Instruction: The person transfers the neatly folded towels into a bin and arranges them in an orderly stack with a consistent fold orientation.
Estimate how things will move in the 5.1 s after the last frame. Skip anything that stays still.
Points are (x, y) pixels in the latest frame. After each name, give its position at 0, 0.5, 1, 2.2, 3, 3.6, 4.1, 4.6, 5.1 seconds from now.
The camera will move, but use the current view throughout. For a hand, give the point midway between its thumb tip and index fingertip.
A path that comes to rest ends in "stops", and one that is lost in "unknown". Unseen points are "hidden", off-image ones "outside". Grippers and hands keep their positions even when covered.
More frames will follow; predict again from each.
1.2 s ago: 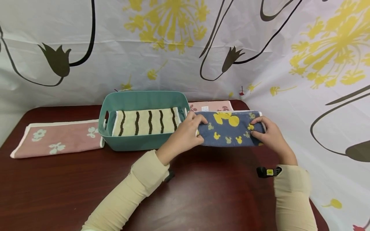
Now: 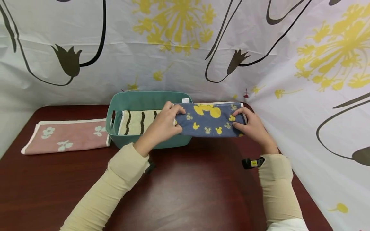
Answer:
blue towel with yellow Mickey pattern: (209, 120) (197, 116) (188, 114) (169, 110) (158, 108) (154, 106) stops
left hand: (185, 120) (173, 116) (164, 115) (144, 112) (133, 109) (129, 109) (128, 108) (130, 105) (130, 105)
right hand: (237, 119) (226, 116) (217, 114) (199, 109) (188, 106) (184, 103) (182, 102) (180, 101) (178, 102)

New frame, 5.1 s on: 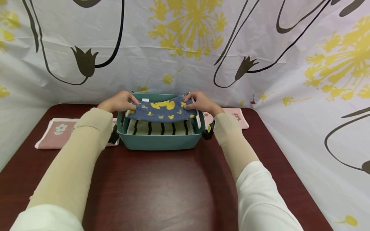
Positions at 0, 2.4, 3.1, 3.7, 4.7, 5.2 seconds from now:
blue towel with yellow Mickey pattern: (162, 110) (164, 120) (164, 119) (166, 120) (168, 130) (168, 130)
right hand: (187, 105) (184, 121) (185, 123) (186, 121) (185, 117) (185, 115)

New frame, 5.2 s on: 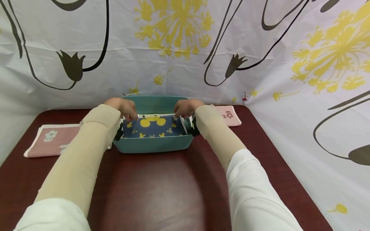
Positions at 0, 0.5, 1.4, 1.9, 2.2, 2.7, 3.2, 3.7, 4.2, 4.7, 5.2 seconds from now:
left hand: (139, 120) (145, 118) (160, 119) (170, 119) (177, 119) (194, 119) (208, 123) (215, 123) (223, 123) (222, 120) (223, 115)
right hand: (177, 115) (178, 114) (186, 112) (197, 114) (203, 118) (213, 122) (226, 125) (233, 126) (239, 124) (243, 122) (242, 122)

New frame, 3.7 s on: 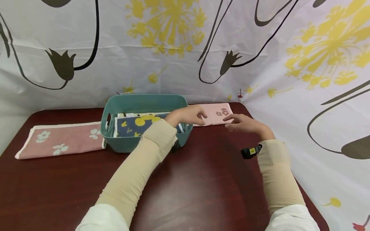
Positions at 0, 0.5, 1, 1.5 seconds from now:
left hand: (209, 120) (217, 121) (217, 117) (218, 113)
right hand: (228, 123) (234, 121) (238, 119) (237, 119)

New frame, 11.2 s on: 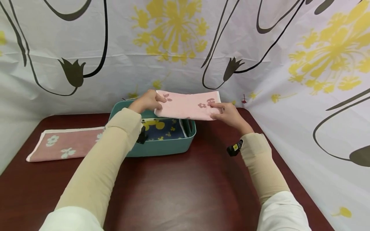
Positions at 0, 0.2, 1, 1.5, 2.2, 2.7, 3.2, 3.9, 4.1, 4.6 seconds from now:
light pink towel with dark pink flowers: (187, 106) (183, 106) (169, 108) (159, 111) (149, 116) (148, 119) (149, 125) (150, 127) stops
left hand: (167, 105) (163, 106) (148, 109) (138, 112) (127, 114) (127, 117) (129, 121) (131, 121) (132, 122) (131, 127)
right hand: (214, 110) (210, 109) (197, 109) (188, 112) (178, 113) (174, 115) (174, 117) (173, 119) (173, 119) (176, 124)

